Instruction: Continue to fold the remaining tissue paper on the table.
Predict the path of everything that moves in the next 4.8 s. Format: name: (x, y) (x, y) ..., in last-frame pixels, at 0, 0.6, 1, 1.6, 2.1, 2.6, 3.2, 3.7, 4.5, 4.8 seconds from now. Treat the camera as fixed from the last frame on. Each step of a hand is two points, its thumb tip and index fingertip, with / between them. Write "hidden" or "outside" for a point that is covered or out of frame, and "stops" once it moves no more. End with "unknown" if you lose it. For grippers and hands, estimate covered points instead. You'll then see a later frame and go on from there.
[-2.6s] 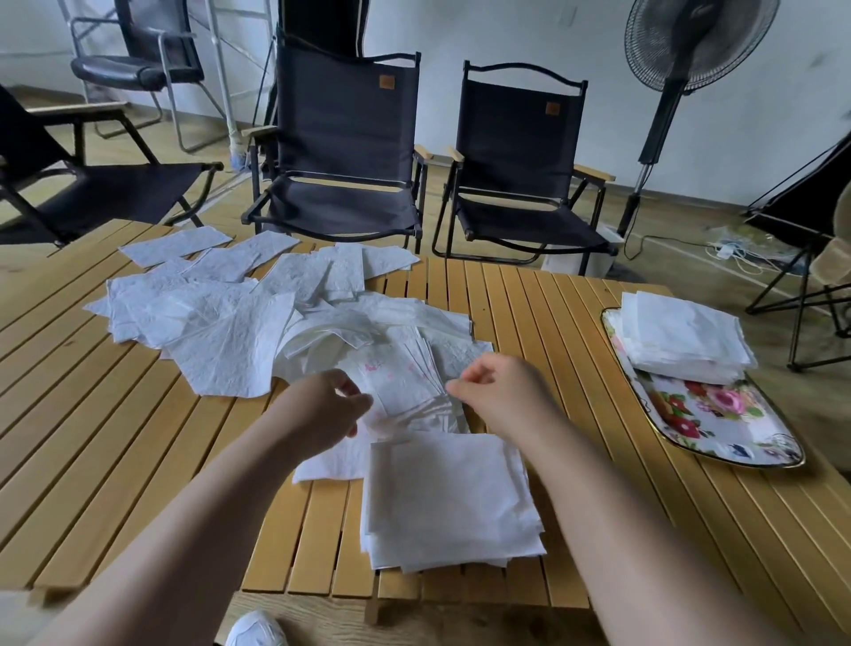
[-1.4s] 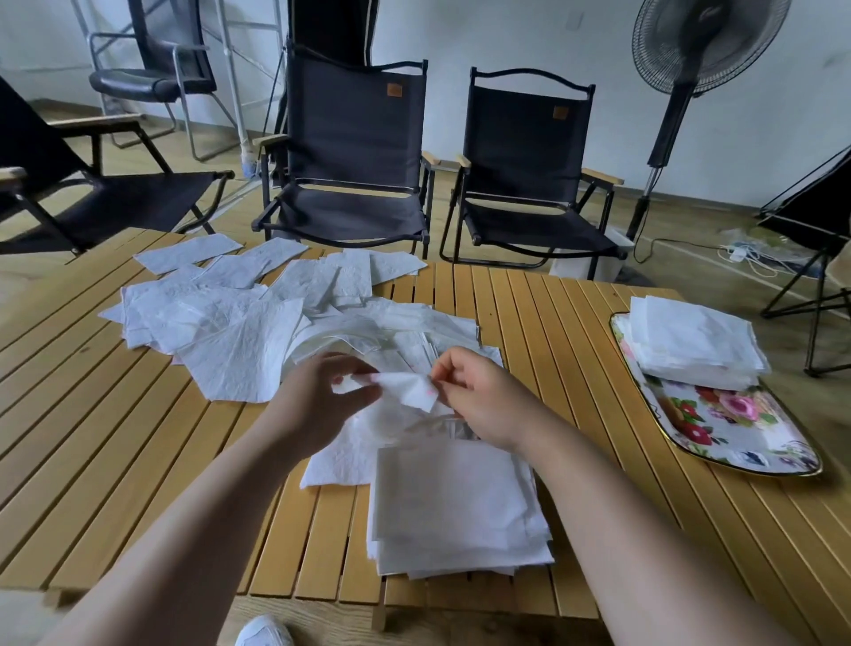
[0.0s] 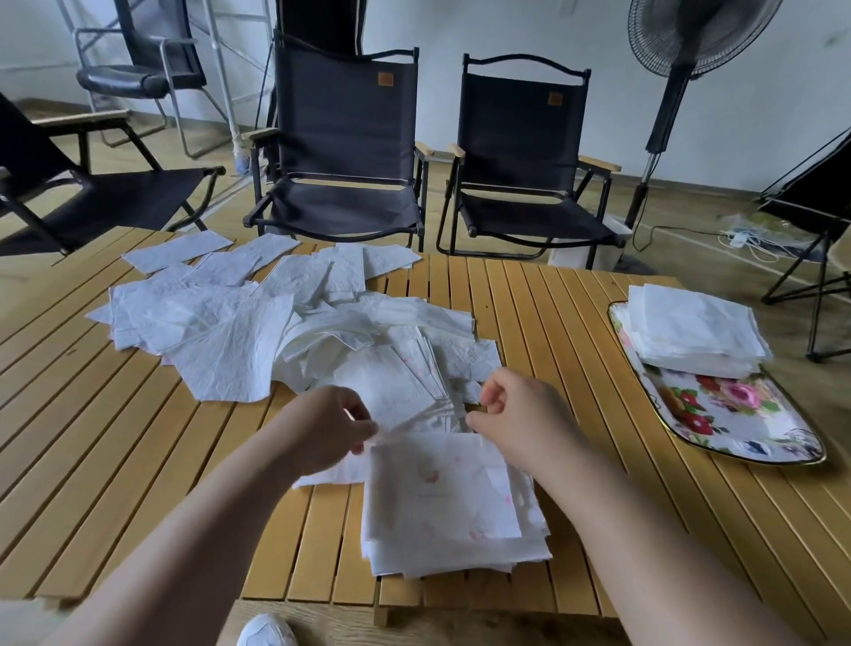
plain white tissue: (391, 386) (379, 388) (384, 388) (386, 387) (385, 388) (393, 379) (460, 494) (450, 497) stops
pink-printed tissue: hidden hidden hidden hidden hidden hidden (397, 379) (382, 389) (379, 381) (402, 354)
left hand: (374, 426)/(370, 436) (326, 412)/(360, 407) (349, 409)/(370, 400) (354, 409)/(370, 399) (356, 410)/(370, 400) (363, 382)/(335, 347) (409, 463)/(399, 490) (301, 397)/(302, 416) (340, 391)/(332, 368) (383, 368)/(390, 358)
right hand: (470, 414)/(485, 407) (418, 390)/(421, 375) (414, 398)/(428, 388) (427, 391)/(435, 361) (422, 393)/(417, 374) (426, 373)/(423, 372) (490, 456)/(504, 460) (410, 398)/(402, 370) (418, 352)/(417, 367) (451, 328)/(441, 330)

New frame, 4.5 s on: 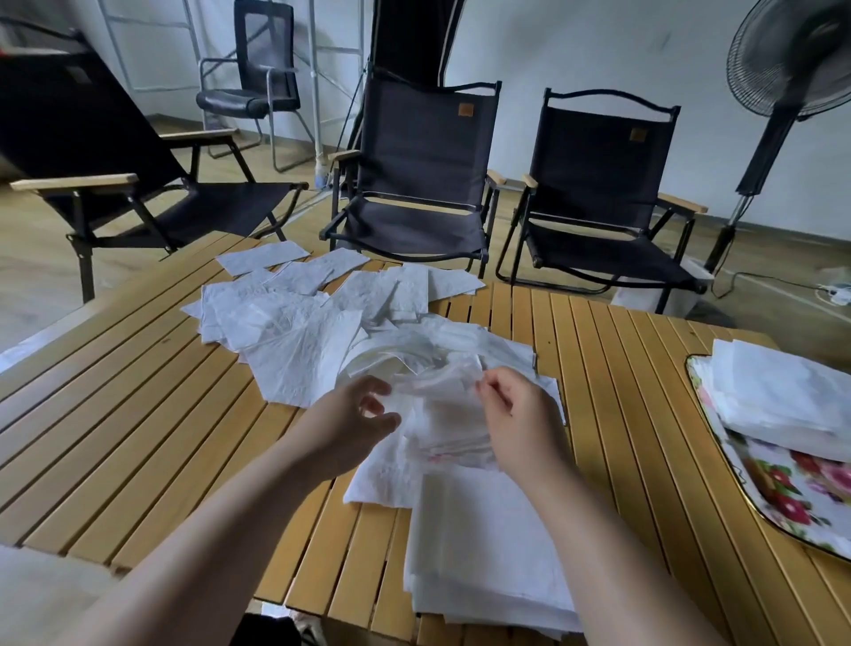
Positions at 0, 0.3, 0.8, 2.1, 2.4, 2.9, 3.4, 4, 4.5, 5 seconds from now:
pink-printed tissue: (441, 410) (471, 388) (483, 440) (506, 420) (505, 467) (513, 447) (497, 521) (514, 499) (500, 545) (497, 551)
pink-printed tissue: hidden hidden hidden hidden hidden hidden (475, 406) (475, 406) (475, 406) (455, 404)
left hand: (399, 413)/(393, 388) (448, 398)/(455, 388) (435, 404)/(469, 388) (489, 409)/(502, 400) (481, 421)/(495, 426) (486, 413)/(499, 404) (479, 467)/(471, 470) (501, 443)/(461, 458) (461, 489)/(454, 503) (385, 410)/(384, 428)
right hand: (480, 385)/(478, 400) (520, 366)/(510, 367) (537, 395)/(514, 406) (517, 422)/(529, 354) (533, 450)/(521, 388) (541, 430)/(532, 399) (524, 474)/(521, 451) (530, 461)/(533, 455) (519, 498)/(550, 515) (486, 426)/(501, 439)

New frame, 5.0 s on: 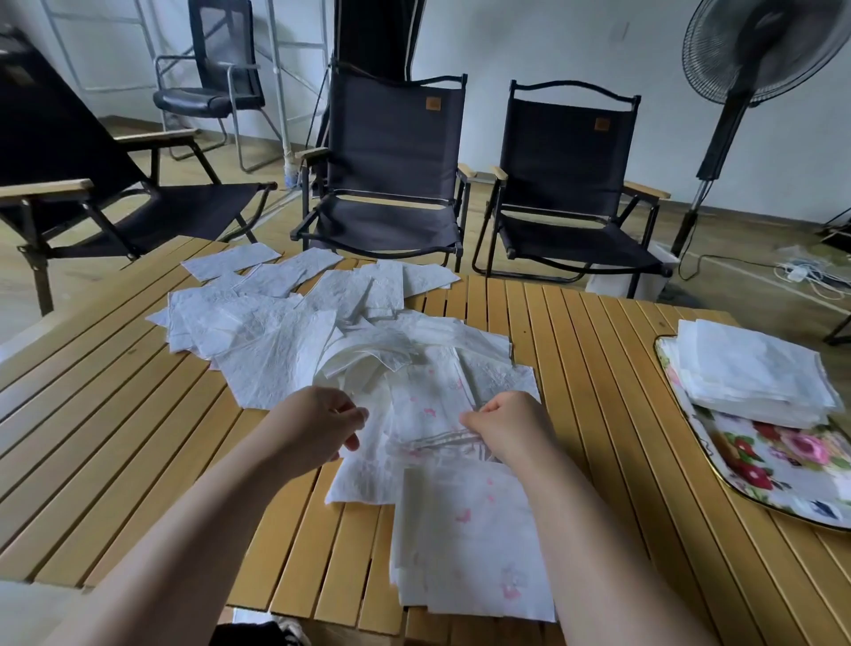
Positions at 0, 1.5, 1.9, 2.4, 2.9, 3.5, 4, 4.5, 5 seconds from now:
pink-printed tissue: (431, 397) (490, 529) (490, 536) (490, 536) (490, 536) (490, 536) (490, 536) hidden hidden
plain white tissue: hidden (442, 393) (442, 393) (442, 396) (444, 394) (459, 382) (534, 493) (498, 526) (490, 529)
left hand: (363, 408)/(363, 426) (466, 472)/(465, 459) (442, 442)/(441, 441) (405, 410)/(414, 412) (403, 411)/(412, 411) (420, 408)/(400, 359) (471, 450)/(465, 450) (433, 477)/(423, 484) (398, 408)/(402, 405)
right hand: (465, 417)/(480, 429) (518, 460)/(520, 465) (502, 426)/(514, 432) (480, 411)/(486, 412) (489, 395)/(488, 391) (504, 368)/(498, 370) (558, 422)/(563, 423) (538, 491)/(550, 496) (475, 413)/(489, 431)

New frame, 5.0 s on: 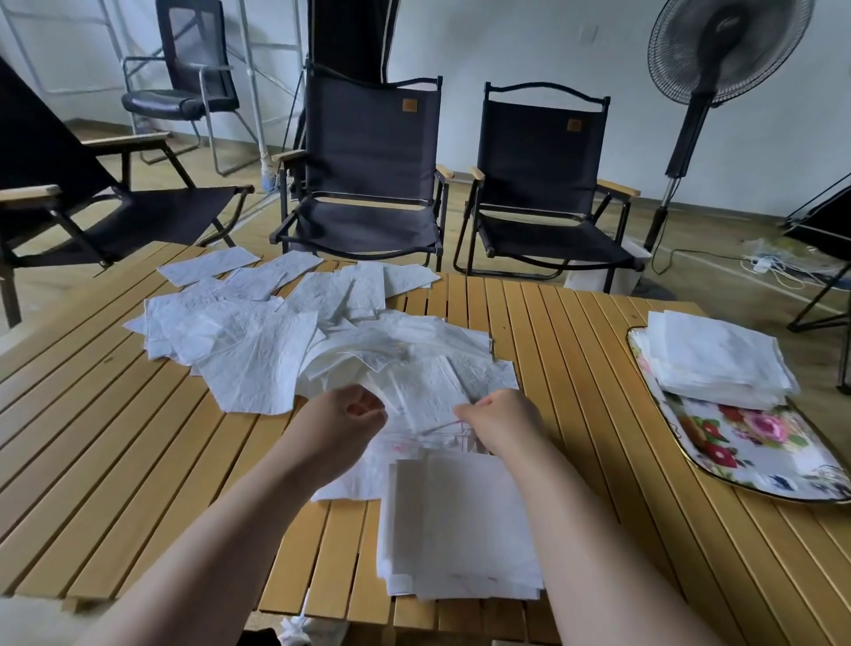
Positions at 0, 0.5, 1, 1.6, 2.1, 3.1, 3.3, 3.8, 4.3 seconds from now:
plain white tissue: (428, 394) (439, 382) (497, 519) (490, 520) stops
pink-printed tissue: hidden hidden (435, 421) (435, 421) (418, 430) (447, 402) (457, 409) (447, 396) (439, 395)
left hand: (381, 404)/(385, 401) (398, 397)/(373, 358) (444, 482)/(429, 505) (395, 420)/(394, 420) (389, 436)/(388, 409) (426, 396)/(431, 406) (438, 419)/(446, 407) (412, 371)/(415, 374) (401, 376)/(395, 315)
right hand: (457, 407)/(471, 423) (473, 377)/(476, 378) (522, 478)/(529, 480) (478, 424)/(475, 407) (452, 416)/(450, 417) (465, 400)/(466, 394) (488, 395)/(481, 394) (485, 376)/(500, 344) (474, 375)/(501, 314)

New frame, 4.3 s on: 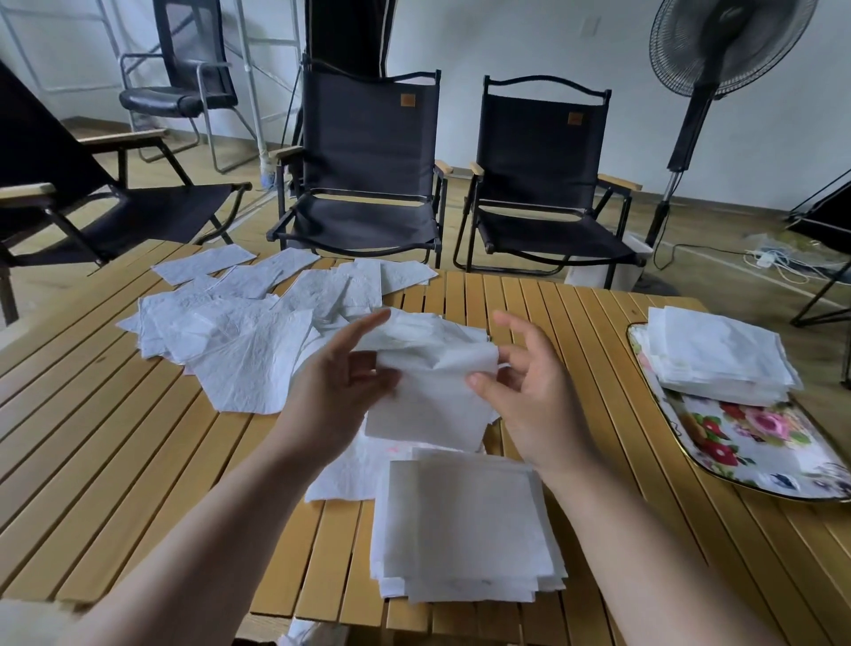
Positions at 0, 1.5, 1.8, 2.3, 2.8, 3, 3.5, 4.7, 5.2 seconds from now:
pink-printed tissue: (432, 394) (454, 454) (467, 529) (468, 524) (468, 524) (468, 524) (468, 524) hidden hidden
pink-printed tissue: hidden hidden (429, 426) (413, 427) (417, 430) (426, 420) (453, 414) (477, 511) (477, 511)
pink-printed tissue: hidden hidden hidden hidden hidden hidden hidden (418, 427) (436, 403)
left hand: (394, 375)/(388, 313) (424, 407)/(423, 432) (427, 466)/(410, 499) (398, 451)/(381, 420) (389, 404)/(390, 404) (396, 390)/(399, 390) (422, 397)/(422, 429) (385, 427)/(386, 423) (407, 398)/(398, 386)
right hand: (469, 374)/(496, 311) (488, 416)/(486, 415) (516, 490)/(527, 504) (446, 448)/(440, 427) (438, 417)/(449, 411) (432, 419)/(435, 398) (474, 391)/(476, 397) (446, 432)/(450, 439) (461, 383)/(459, 389)

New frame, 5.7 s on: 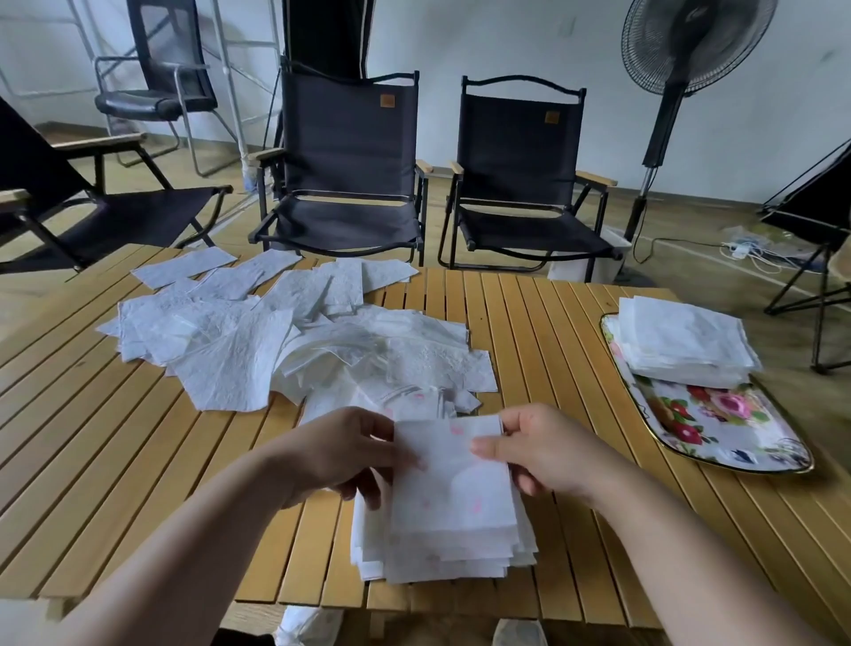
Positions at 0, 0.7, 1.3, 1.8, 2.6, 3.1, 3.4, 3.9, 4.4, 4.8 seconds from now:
pink-printed tissue: (452, 476) (447, 493) (447, 493) (447, 493) (447, 493) (447, 493) (447, 493) hidden hidden hidden
pink-printed tissue: (415, 404) (390, 422) (395, 406) (398, 391) (396, 383) (409, 391) (415, 393) (451, 489) (444, 494) (444, 494)
left hand: (411, 454)/(416, 466) (361, 440)/(364, 417) (366, 388)/(365, 390) (361, 393)/(367, 390) (366, 364)/(368, 381) (383, 375)/(385, 392) (391, 391)/(397, 388) (405, 494)/(406, 492) (359, 432)/(364, 407) (356, 396)/(359, 396)
right hand: (469, 442)/(475, 451) (401, 441)/(417, 420) (404, 419)/(403, 404) (408, 401)/(411, 385) (443, 348)/(423, 363) (440, 338)/(429, 374) (429, 372)/(428, 380) (474, 468)/(481, 472) (469, 423)/(491, 424) (406, 429)/(423, 394)

